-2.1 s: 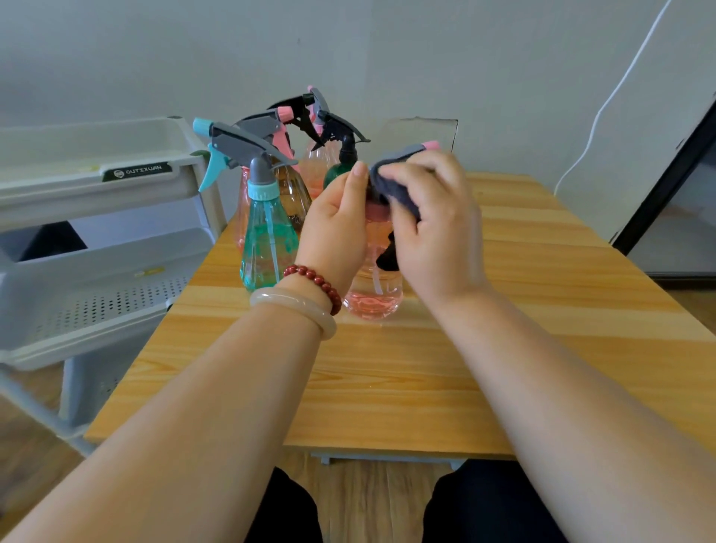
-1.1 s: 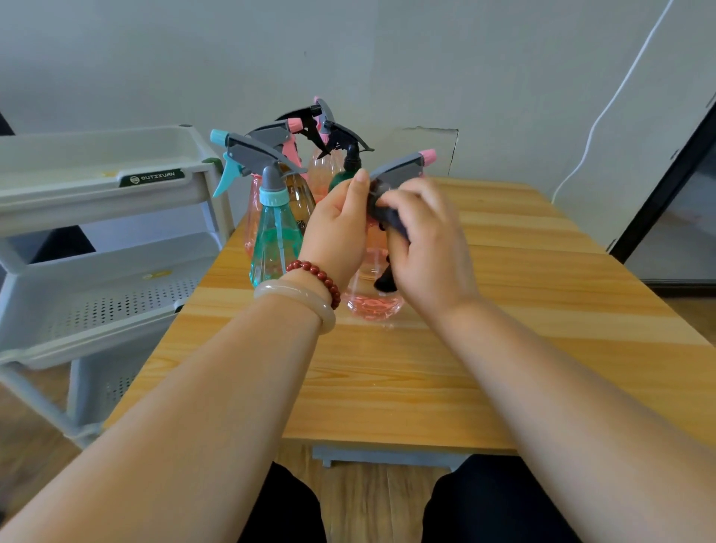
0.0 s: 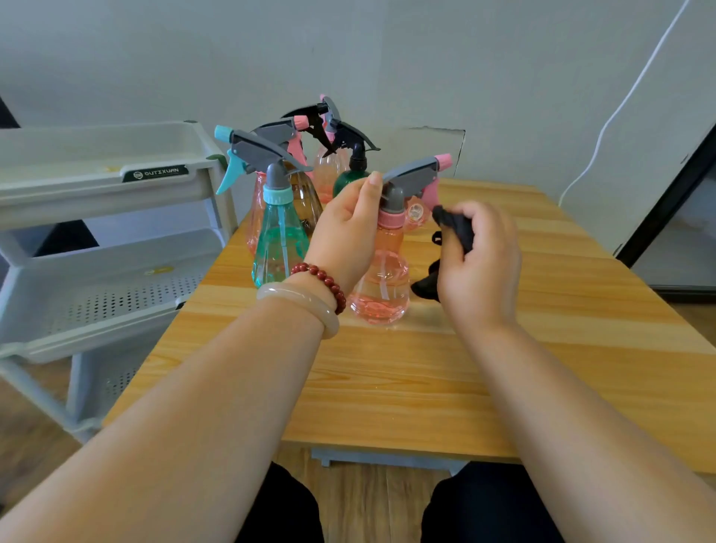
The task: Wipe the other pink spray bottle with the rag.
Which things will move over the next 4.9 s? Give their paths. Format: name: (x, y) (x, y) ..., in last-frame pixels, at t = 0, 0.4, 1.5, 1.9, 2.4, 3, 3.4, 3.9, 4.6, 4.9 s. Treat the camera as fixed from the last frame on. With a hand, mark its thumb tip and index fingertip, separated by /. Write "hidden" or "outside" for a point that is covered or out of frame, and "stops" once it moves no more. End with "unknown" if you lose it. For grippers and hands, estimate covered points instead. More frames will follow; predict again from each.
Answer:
pink spray bottle with grey head: (384, 252) (386, 251) (391, 246) (390, 246) (392, 246) (398, 253) (412, 247) stops
dark grey and green rag: (450, 241) (461, 202) (483, 237) (456, 228) (470, 214) (448, 257) (452, 246) (445, 204) (456, 215) (446, 216)
left hand: (371, 174)/(398, 192) (425, 152)/(435, 154) (418, 158)/(429, 148) (419, 155)/(430, 146) (419, 160)/(432, 149) (404, 226)/(394, 201) (413, 255)/(397, 211) (408, 245)/(404, 217) stops
right hand: (454, 231)/(446, 214) (459, 187)/(457, 170) (486, 202)/(482, 195) (459, 176)/(450, 169) (475, 165)/(466, 155) (442, 215)/(435, 197) (452, 208)/(452, 193) (437, 199)/(434, 173) (451, 212)/(438, 185) (440, 218)/(428, 189)

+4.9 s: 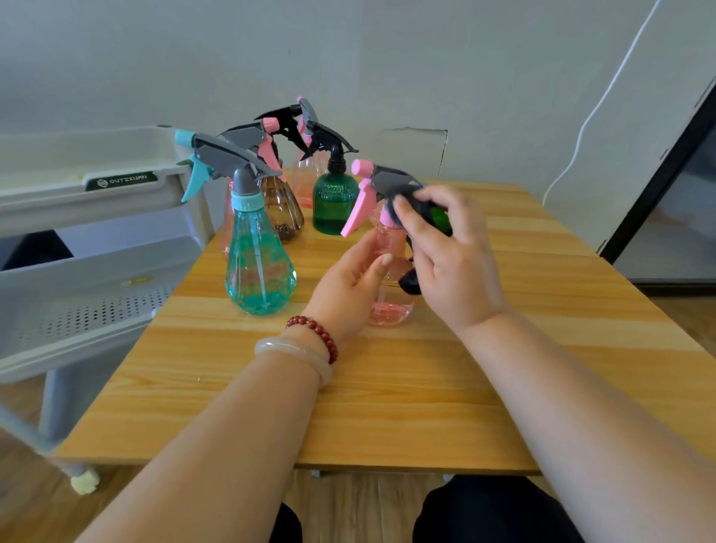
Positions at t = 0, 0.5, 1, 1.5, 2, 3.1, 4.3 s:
dark grey and green rag: (423, 218) (393, 226) (399, 226) (406, 218) (405, 218) (398, 252) (416, 272)
left hand: (389, 254)/(381, 223) (385, 259)/(392, 234) (385, 259)/(388, 237) (387, 260)/(390, 235) (383, 259)/(380, 224) (379, 257)/(374, 222) (386, 261)/(373, 230)
right hand: (417, 220)/(404, 191) (392, 233)/(375, 220) (381, 222)/(370, 199) (398, 211)/(389, 200) (405, 203)/(392, 194) (405, 243)/(394, 234) (424, 240)/(428, 230)

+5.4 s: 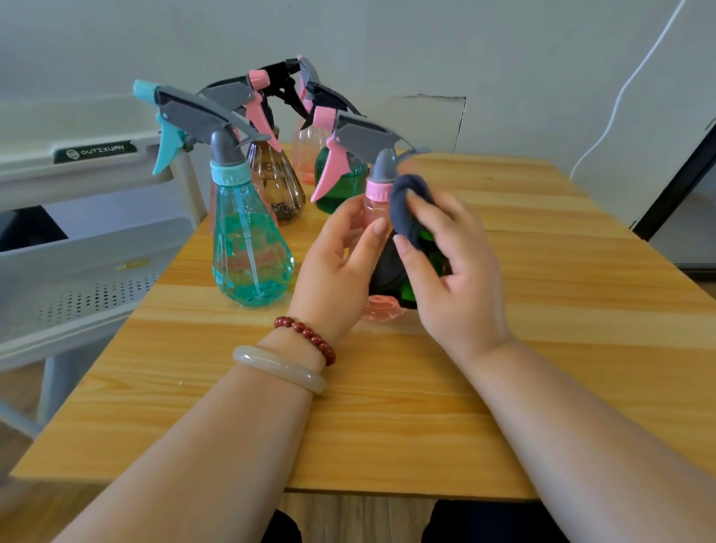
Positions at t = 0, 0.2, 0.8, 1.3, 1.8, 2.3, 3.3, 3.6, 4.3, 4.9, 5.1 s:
pink spray bottle with grey head: (377, 222) (366, 217) (381, 228) (384, 225) (385, 223) (390, 223) (390, 227) (393, 228) (388, 230) (369, 217) (355, 212)
dark grey and green rag: (405, 241) (392, 265) (402, 245) (413, 266) (415, 242) (420, 257) (421, 257) (425, 279) (421, 275) (411, 273) (409, 279)
left hand: (383, 220)/(379, 201) (365, 221)/(359, 196) (372, 221)/(392, 193) (393, 220)/(390, 196) (390, 223)/(395, 195) (396, 227)/(396, 207) (387, 226)/(386, 200) (395, 228)/(401, 198) (376, 224)/(384, 196) (383, 226)/(372, 195) (356, 215)/(371, 203)
right hand: (401, 234)/(404, 194) (405, 260)/(387, 222) (406, 226)/(401, 185) (406, 230)/(406, 199) (422, 208)/(424, 181) (418, 216)/(417, 190) (417, 216)/(415, 192) (414, 230)/(406, 212) (407, 234)/(404, 219) (403, 236)/(400, 215) (401, 237)/(393, 221)

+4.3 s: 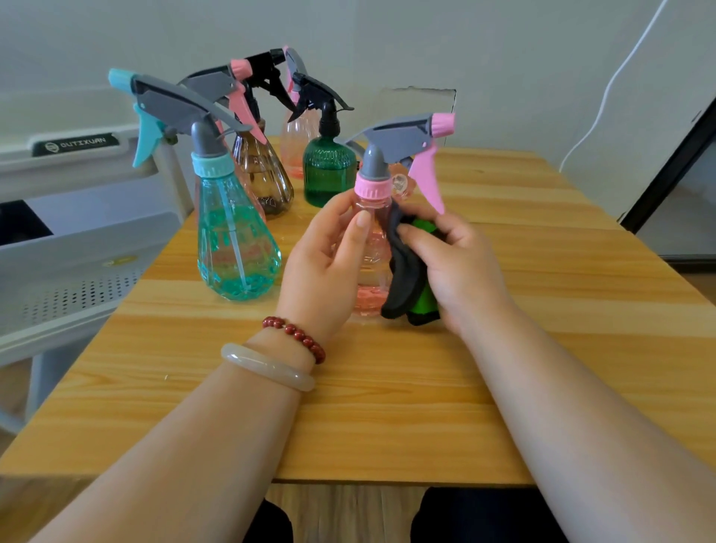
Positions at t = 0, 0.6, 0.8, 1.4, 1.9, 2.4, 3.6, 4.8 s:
pink spray bottle with grey head: (374, 222) (354, 209) (340, 204) (339, 203) (339, 202) (339, 200) (356, 190) (361, 187)
dark grey and green rag: (407, 266) (397, 264) (394, 270) (395, 274) (387, 256) (399, 261) (389, 230) (408, 224)
left hand: (361, 216)/(369, 188) (368, 217)/(358, 187) (341, 206)/(356, 195) (334, 200)/(350, 184) (342, 200)/(352, 184) (333, 195)/(337, 195) (344, 204)/(372, 200) (330, 186)/(356, 197)
right hand: (393, 226)/(389, 210) (388, 227)/(385, 206) (387, 228)/(378, 212) (391, 229)/(377, 212) (386, 234)/(373, 220) (371, 228)/(363, 211) (390, 221)/(373, 192) (407, 211)/(394, 181)

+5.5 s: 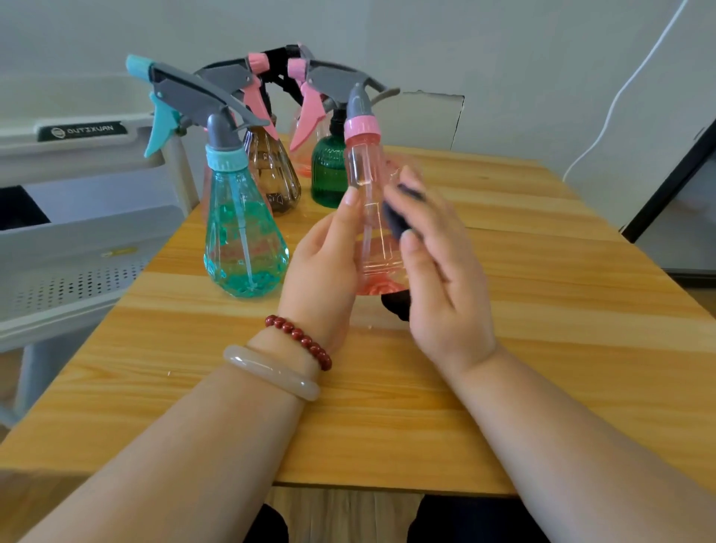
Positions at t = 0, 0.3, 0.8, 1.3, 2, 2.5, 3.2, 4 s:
pink spray bottle with grey head: (369, 190) (387, 196) (377, 191) (385, 196) (382, 196) (381, 193) (383, 201) (394, 202)
dark grey and green rag: (398, 224) (420, 230) (398, 221) (426, 222) (418, 222) (398, 226) (408, 229) (425, 245)
left hand: (362, 198)/(396, 200) (365, 199)/(399, 211) (364, 200)/(398, 206) (356, 190)/(386, 202) (369, 202)/(396, 210) (371, 203)/(399, 205) (371, 193)/(412, 216) (379, 201)/(383, 214)
right hand: (405, 232)/(387, 193) (425, 220)/(403, 192) (403, 232)/(382, 196) (417, 223)/(414, 178) (415, 225)/(401, 185) (397, 236)/(380, 193) (417, 231)/(395, 187) (427, 221)/(406, 191)

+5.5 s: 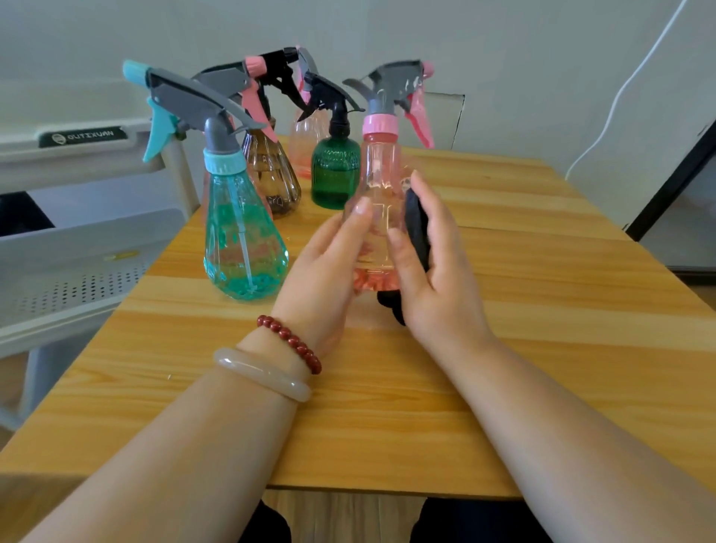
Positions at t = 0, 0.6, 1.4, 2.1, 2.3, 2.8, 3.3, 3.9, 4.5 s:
pink spray bottle with grey head: (380, 190) (386, 204) (383, 204) (399, 203) (376, 193) (382, 198) (373, 192) (397, 207) (397, 192)
dark grey and green rag: (415, 233) (425, 221) (414, 246) (435, 263) (420, 229) (402, 246) (390, 248) (431, 252) (430, 254)
left hand: (375, 200)/(389, 211) (383, 216)/(377, 196) (369, 213)/(382, 206) (370, 212)/(392, 215) (351, 200)/(369, 204) (363, 205)/(367, 195) (366, 213)/(364, 193) (370, 217)/(378, 196) (370, 213)/(368, 183)
right hand: (388, 228)/(410, 177) (414, 217)/(418, 185) (406, 235)/(403, 205) (437, 209)/(419, 193) (412, 228)/(410, 181) (404, 244)/(387, 205) (388, 248)/(368, 214) (430, 212)/(416, 183) (428, 209)/(418, 189)

